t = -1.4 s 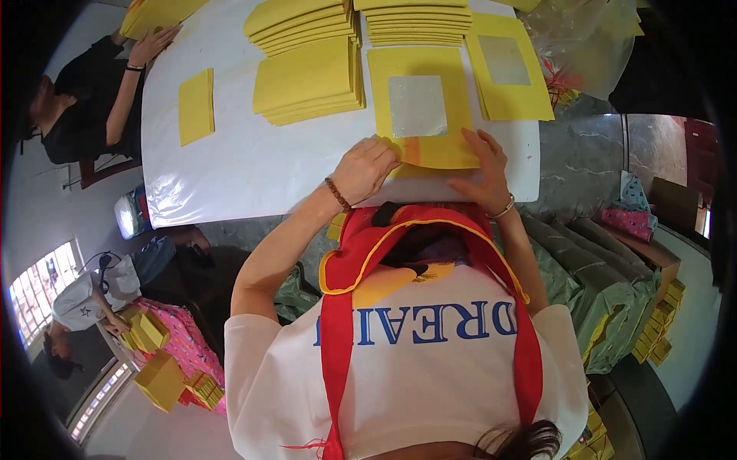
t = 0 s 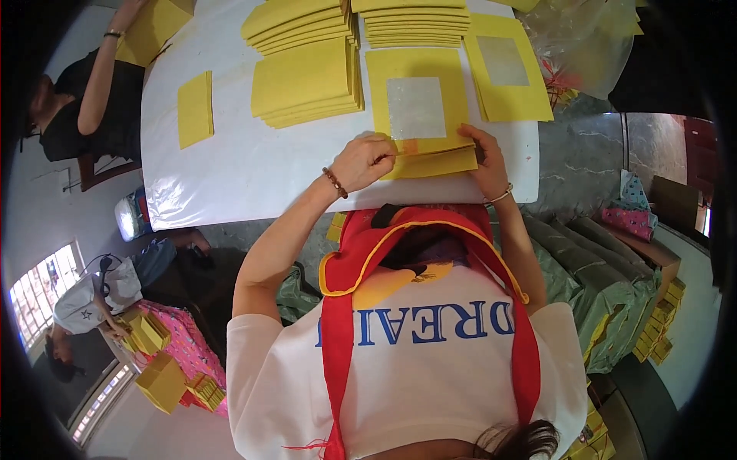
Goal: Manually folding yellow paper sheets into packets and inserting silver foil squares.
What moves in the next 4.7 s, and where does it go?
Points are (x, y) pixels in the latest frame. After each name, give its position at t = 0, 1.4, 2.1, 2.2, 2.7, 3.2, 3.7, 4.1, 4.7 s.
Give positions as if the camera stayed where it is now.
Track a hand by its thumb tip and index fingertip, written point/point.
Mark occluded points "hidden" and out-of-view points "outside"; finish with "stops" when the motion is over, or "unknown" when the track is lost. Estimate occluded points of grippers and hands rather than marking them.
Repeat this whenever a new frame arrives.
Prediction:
left hand: (389, 160)/(387, 159) (396, 163)/(428, 154) (402, 184)/(419, 139) (399, 182)/(415, 139) (400, 165)/(402, 151) (394, 152)/(395, 151) (393, 152)/(394, 150) (391, 151)/(391, 150) (394, 160)/(398, 154)
right hand: (457, 156)/(465, 126) (473, 146)/(484, 120) (473, 146)/(488, 119) (474, 142)/(484, 117) (470, 143)/(474, 121) (466, 140)/(471, 118) (474, 134)/(471, 117) (476, 134)/(471, 118) (449, 134)/(469, 95)

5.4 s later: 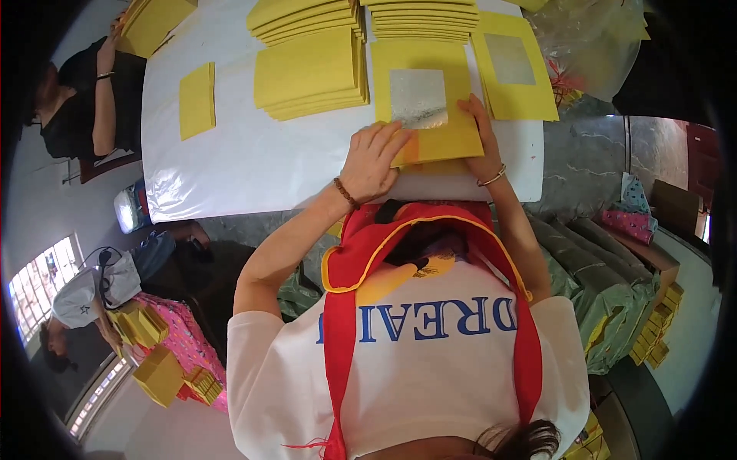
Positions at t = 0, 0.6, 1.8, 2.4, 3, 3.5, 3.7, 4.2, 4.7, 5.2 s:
yellow paper sheets with silver foil square: (424, 108) (431, 129) (425, 114) (424, 118) (423, 116) (425, 116) (427, 116) (424, 115) (426, 110) (309, 66)
left hand: (390, 167)/(407, 129) (392, 173)/(418, 152) (394, 135)/(382, 118) (392, 138)/(371, 108) (384, 143)/(376, 117) (435, 143)/(439, 111) (432, 142)/(438, 111) (407, 153)/(417, 124) (416, 136)/(429, 109) (286, 88)/(299, 64)
right hand: (449, 136)/(467, 98) (468, 156)/(468, 145) (460, 141)/(461, 127) (457, 135)/(462, 124) (455, 130)/(461, 121) (453, 134)/(459, 122) (439, 139)/(451, 111) (422, 143)/(428, 111) (496, 137)/(518, 113) (473, 145)/(489, 118)

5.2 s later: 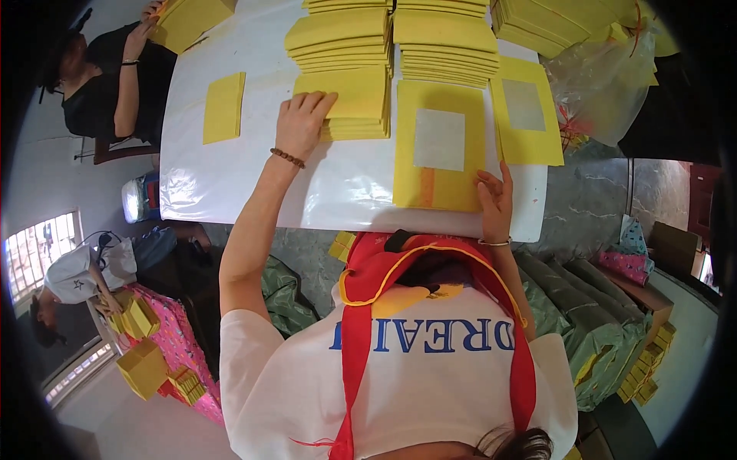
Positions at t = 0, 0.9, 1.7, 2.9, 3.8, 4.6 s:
left hand: (317, 111)/(333, 91) (324, 132)/(336, 91) (408, 210)/(419, 175) (414, 209)/(424, 174) (415, 205)/(423, 178) (417, 205)/(430, 172)
right hand: (482, 186)/(500, 161) (490, 182)/(493, 165) (491, 181)/(492, 165) (484, 193)/(486, 178) (472, 198)/(473, 183) (461, 210)/(467, 188)

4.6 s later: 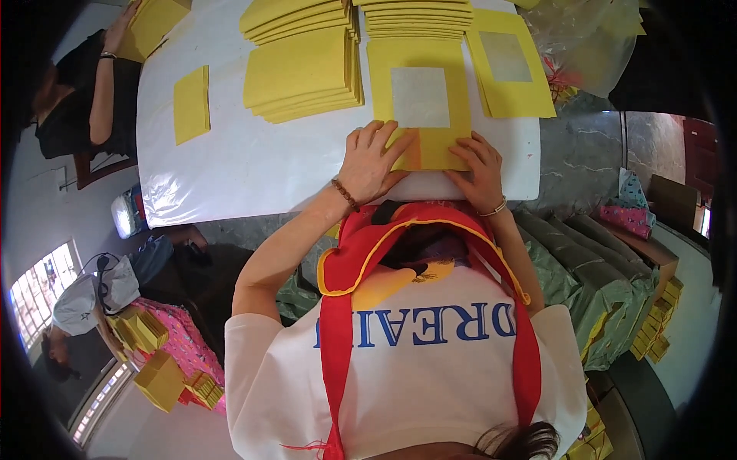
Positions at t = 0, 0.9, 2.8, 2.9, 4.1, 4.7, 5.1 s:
left hand: (402, 173)/(410, 136) (402, 172)/(411, 147) (397, 163)/(408, 149) (395, 161)/(407, 148) (394, 162)/(405, 149) (388, 155)/(407, 141) (397, 175)/(406, 141)
right hand: (450, 173)/(454, 148) (452, 173)/(458, 150) (484, 144)/(491, 124) (484, 144)/(491, 125) (482, 143)/(484, 126) (476, 145)/(478, 129) (476, 146)/(477, 129)

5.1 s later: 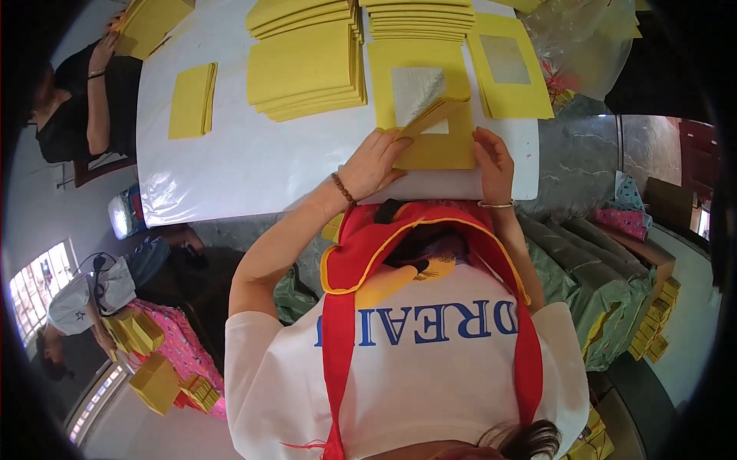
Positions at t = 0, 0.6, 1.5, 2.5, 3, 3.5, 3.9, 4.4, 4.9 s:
yellow paper sheets with silver foil square: (420, 97) (419, 97) (420, 97) (423, 102) (423, 105) (427, 143) (427, 127) stops
left hand: (399, 174)/(409, 140) (391, 159)/(402, 143) (398, 173)/(413, 143) (393, 170)/(414, 149) (379, 147)/(398, 123) (389, 178)/(397, 161) (390, 138)/(380, 131) (389, 134)/(378, 121) (399, 147)/(397, 118)
right hand: (476, 146)/(477, 129) (484, 142)/(487, 125) (481, 143)/(483, 127) (475, 127)/(479, 110) (474, 143)/(466, 117) (460, 179)/(455, 159) (463, 143)/(469, 123) (455, 143)/(455, 135) (455, 142)/(456, 134)

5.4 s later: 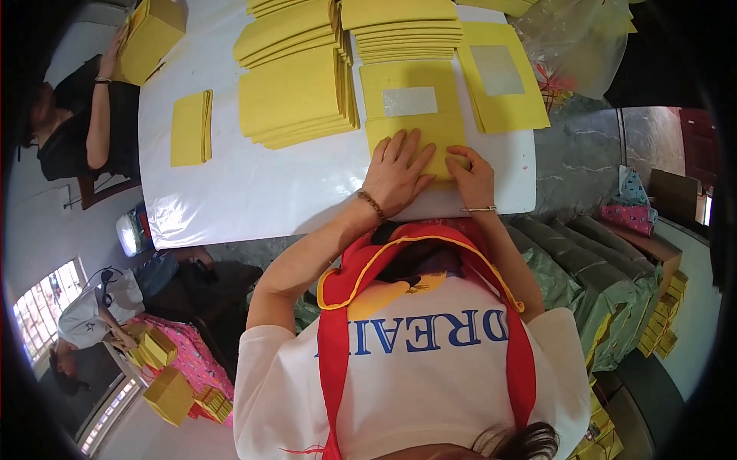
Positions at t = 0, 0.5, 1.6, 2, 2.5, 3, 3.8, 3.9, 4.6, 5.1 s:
yellow paper sheets with silver foil square: (416, 147) (417, 146) (417, 149) (365, 103) (294, 91) (297, 99) (288, 94) stops
left hand: (428, 178)/(432, 146) (422, 176)/(425, 146) (416, 173)/(427, 151) (311, 131)/(322, 91) (279, 115)/(289, 91) (293, 133)/(295, 98) (375, 178)/(374, 145) (381, 177)/(376, 144) (383, 190)/(389, 167) (389, 194)/(397, 176)
right hand: (449, 160)/(450, 151) (415, 168)/(421, 135) (484, 139)/(488, 118) (495, 152)/(495, 137) (477, 152)/(476, 139) (477, 156)/(475, 142) (473, 161)/(476, 144) (469, 160)/(471, 140) (466, 162)/(468, 145) (461, 168)/(462, 151)

